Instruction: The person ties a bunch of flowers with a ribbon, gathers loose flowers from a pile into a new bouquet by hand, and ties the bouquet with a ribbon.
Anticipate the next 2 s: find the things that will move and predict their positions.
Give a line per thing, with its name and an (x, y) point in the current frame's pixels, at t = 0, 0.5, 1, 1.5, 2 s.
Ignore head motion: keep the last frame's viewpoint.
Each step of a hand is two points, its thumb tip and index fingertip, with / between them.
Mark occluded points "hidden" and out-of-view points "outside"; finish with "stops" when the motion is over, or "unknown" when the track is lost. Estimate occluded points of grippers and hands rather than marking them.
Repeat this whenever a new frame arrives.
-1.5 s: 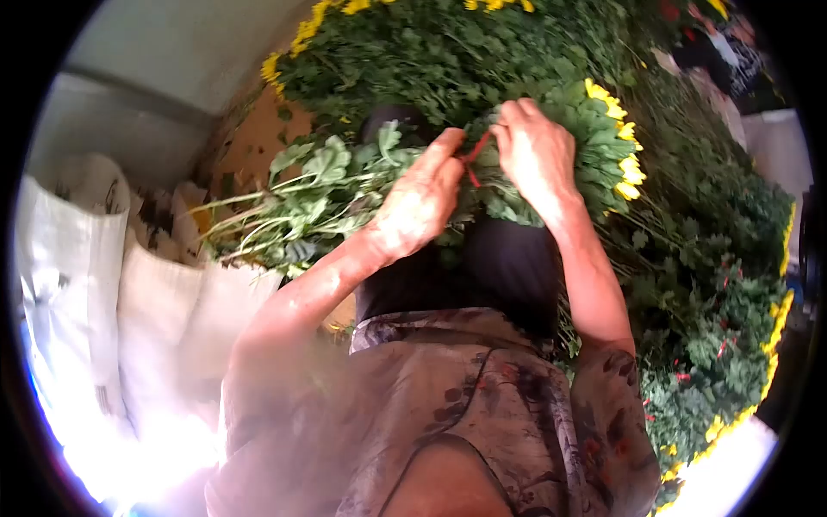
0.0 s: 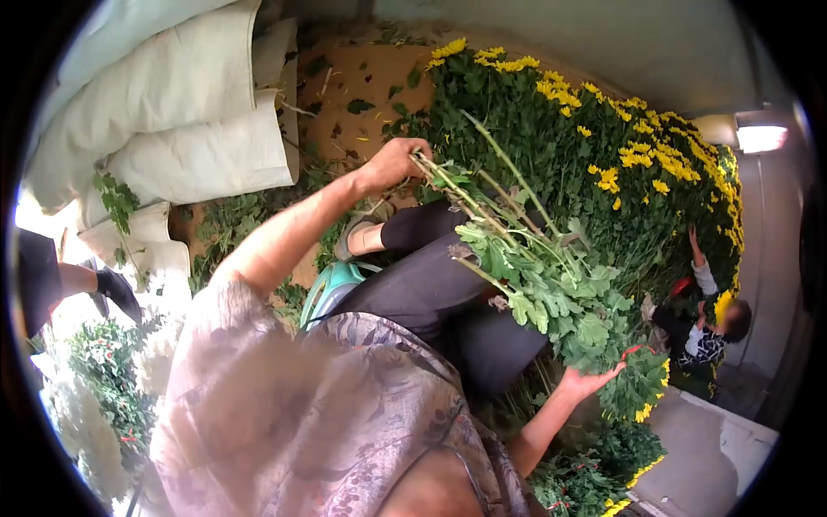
bunch of yellow chrysanthemums tied with red ribbon: (575, 310) (625, 321) (650, 481) outside outside
left hand: (427, 174)/(430, 168) (429, 122)/(430, 116) (514, 96)/(510, 89) (553, 200)/(558, 191) (535, 226)/(534, 210)
right hand: (624, 363)/(614, 348) (659, 359)/(649, 334) (661, 508)/(668, 493) outside outside

